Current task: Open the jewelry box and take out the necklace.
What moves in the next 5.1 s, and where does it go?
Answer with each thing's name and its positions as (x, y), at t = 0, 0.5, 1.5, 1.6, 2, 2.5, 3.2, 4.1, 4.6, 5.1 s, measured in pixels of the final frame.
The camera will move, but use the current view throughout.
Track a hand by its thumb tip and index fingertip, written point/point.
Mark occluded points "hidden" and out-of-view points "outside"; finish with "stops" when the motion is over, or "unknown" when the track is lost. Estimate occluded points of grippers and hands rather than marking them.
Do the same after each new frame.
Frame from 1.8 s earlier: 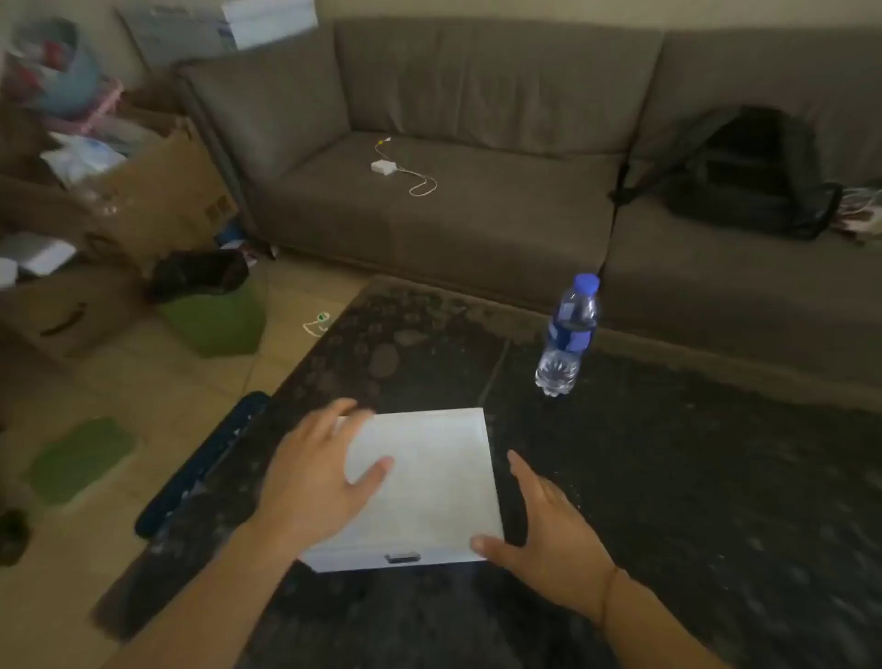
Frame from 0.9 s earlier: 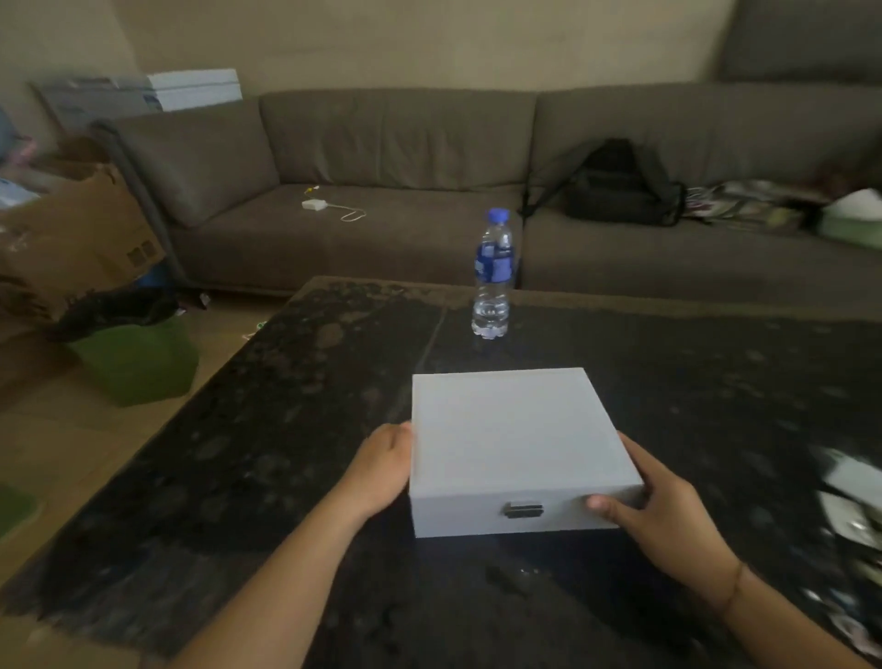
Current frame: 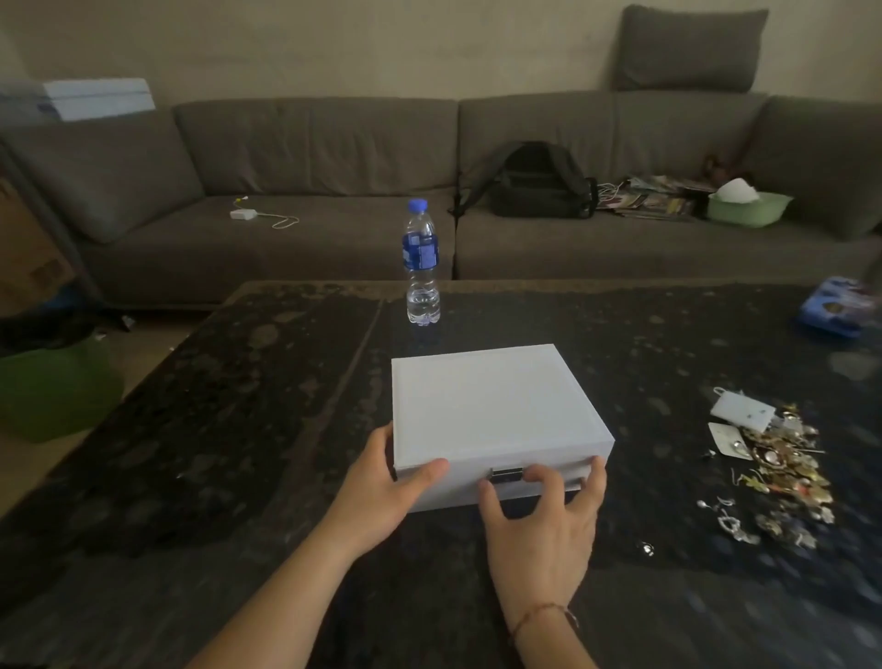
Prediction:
white jewelry box: (493, 425) (499, 420) (475, 390) (451, 380) (414, 368) stops
tangled bunch of necklaces: hidden hidden (492, 378) (492, 378) (492, 378) (460, 391) (479, 381) (663, 565) (648, 538) (629, 526)
left hand: (447, 459)/(407, 417) (442, 450)/(408, 395) (413, 385)/(406, 373) (389, 381)/(390, 371) (440, 374)/(395, 329) (470, 413)/(466, 393) (492, 406)/(475, 413) (673, 569)/(667, 559) (587, 569)/(589, 478) (592, 548)/(588, 479)
right hand: (475, 486)/(515, 475) (477, 490)/(526, 469) (575, 407)/(570, 394) (541, 407)/(537, 390) (501, 409)/(519, 383) (554, 398)/(549, 374) (512, 414)/(511, 393) (673, 470)/(684, 475) (617, 576)/(600, 495) (707, 535)/(674, 496)

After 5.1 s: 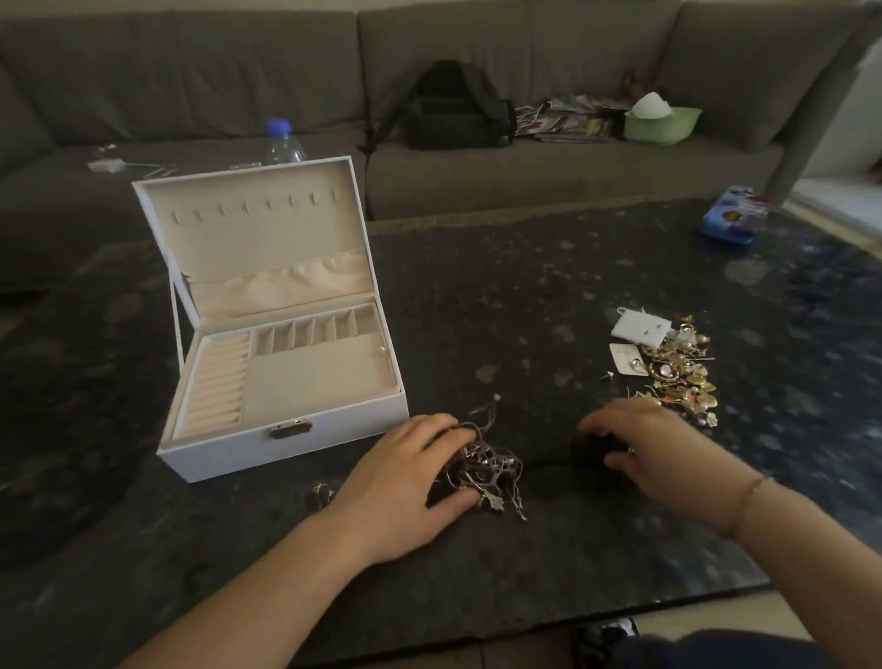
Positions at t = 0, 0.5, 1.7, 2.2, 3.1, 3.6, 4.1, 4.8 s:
tangled bunch of necklaces: (485, 470) (474, 462) (503, 462) (484, 450) (435, 471) (449, 469) (435, 478) (414, 460)
left hand: (481, 490)/(481, 419) (423, 488)/(427, 486) (528, 462)/(526, 448) (490, 437)/(501, 436) (417, 400)/(444, 407) (467, 449)/(466, 433) (442, 462)/(442, 459) (427, 411)/(432, 404)
right hand: (600, 456)/(570, 422) (497, 478)/(507, 454) (513, 403)/(511, 393) (611, 316)/(621, 303) (526, 449)/(523, 440) (499, 445)/(493, 429) (472, 446)/(468, 435) (484, 384)/(485, 395)

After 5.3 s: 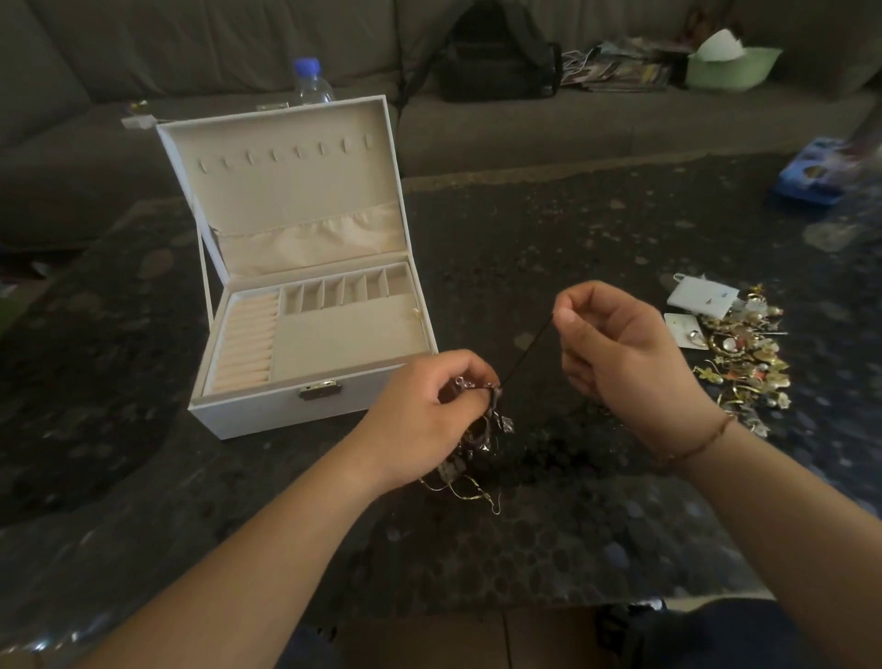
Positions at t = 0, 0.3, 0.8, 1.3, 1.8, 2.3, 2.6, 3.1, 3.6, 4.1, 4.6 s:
tangled bunch of necklaces: (475, 430) (472, 404) (464, 397) (470, 397) (471, 407) (463, 404) (456, 403) (459, 410) (457, 404) stops
left hand: (487, 384)/(506, 392) (483, 327)/(486, 350) (489, 333)/(489, 342) (481, 375)/(485, 344) (479, 375)/(492, 362) (457, 368)/(464, 333) (460, 378)/(459, 335) (473, 387)/(472, 353) (457, 353)/(472, 340) (457, 342)/(472, 333) (453, 346)/(461, 324)
right hand: (553, 312)/(556, 328) (539, 330)/(539, 332) (475, 344)/(488, 330) (500, 347)/(506, 355) (522, 317)/(531, 332) (521, 337)/(517, 342) (470, 356)/(473, 344) (475, 365)/(478, 378) (476, 370)/(474, 398) (475, 347)/(476, 383) (477, 377)/(457, 379)

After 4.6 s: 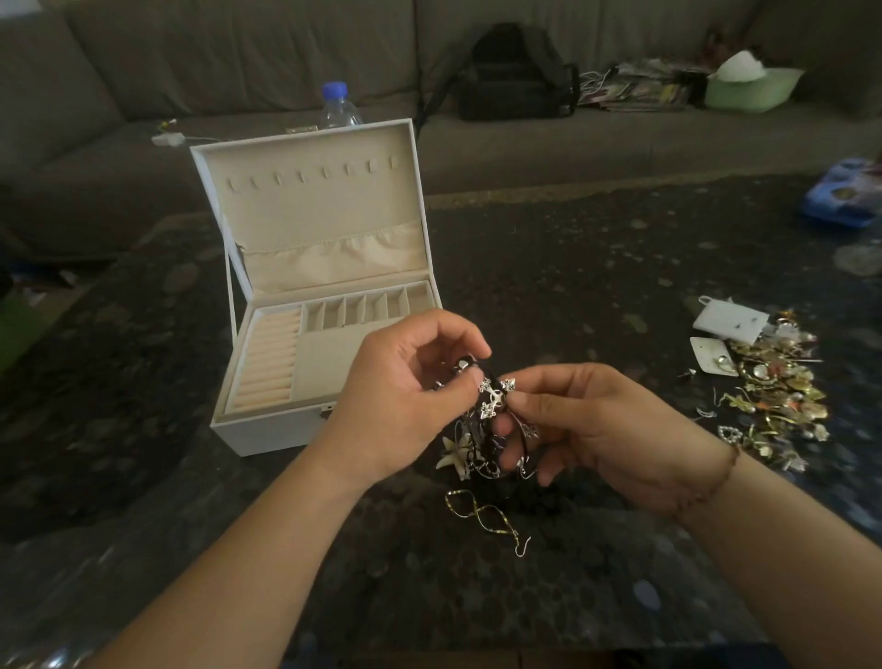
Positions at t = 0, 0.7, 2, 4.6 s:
tangled bunch of necklaces: (487, 425) (487, 420) (479, 434) (475, 460)
left hand: (481, 371)/(491, 350) (489, 361)/(496, 328) (478, 405)/(484, 336) unknown
right hand: (505, 404)/(484, 405) (492, 380)/(500, 381) (524, 352)/(523, 367) unknown

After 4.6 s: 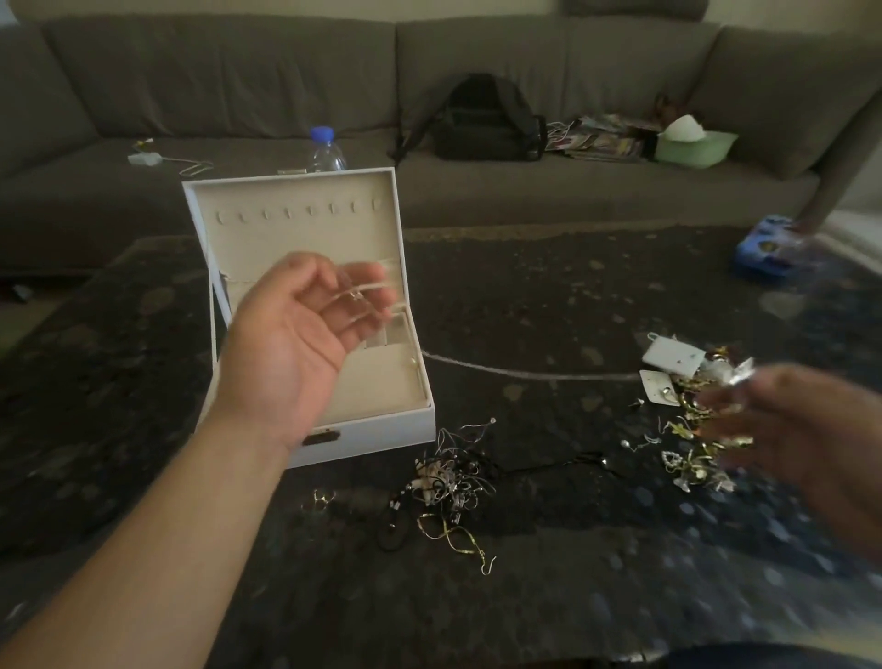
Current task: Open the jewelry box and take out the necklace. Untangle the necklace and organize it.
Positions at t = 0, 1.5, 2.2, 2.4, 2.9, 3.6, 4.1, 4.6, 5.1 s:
tangled bunch of necklaces: (448, 486) (448, 486) (446, 500) (429, 494) (450, 492) (444, 498) (429, 507) (402, 494) (397, 511)
silver cross pendant necklace: hidden (519, 401) (528, 377) stops

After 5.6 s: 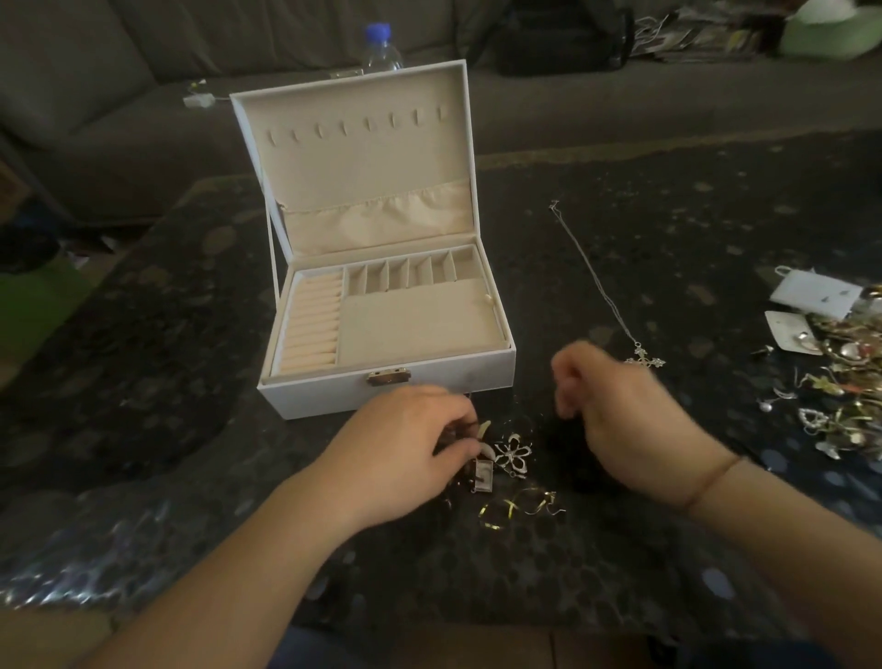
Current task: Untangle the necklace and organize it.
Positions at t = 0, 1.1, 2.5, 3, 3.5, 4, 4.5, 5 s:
tangled bunch of necklaces: (493, 462) (446, 459) (459, 461) (499, 400) hidden hidden hidden hidden
left hand: (488, 438)/(486, 430) (392, 304)/(408, 310) (379, 454)/(366, 455) (372, 407)/(352, 426) unknown
right hand: (574, 385)/(563, 397) (729, 311)/(709, 333) (451, 409)/(445, 418) (516, 276)/(507, 291) unknown

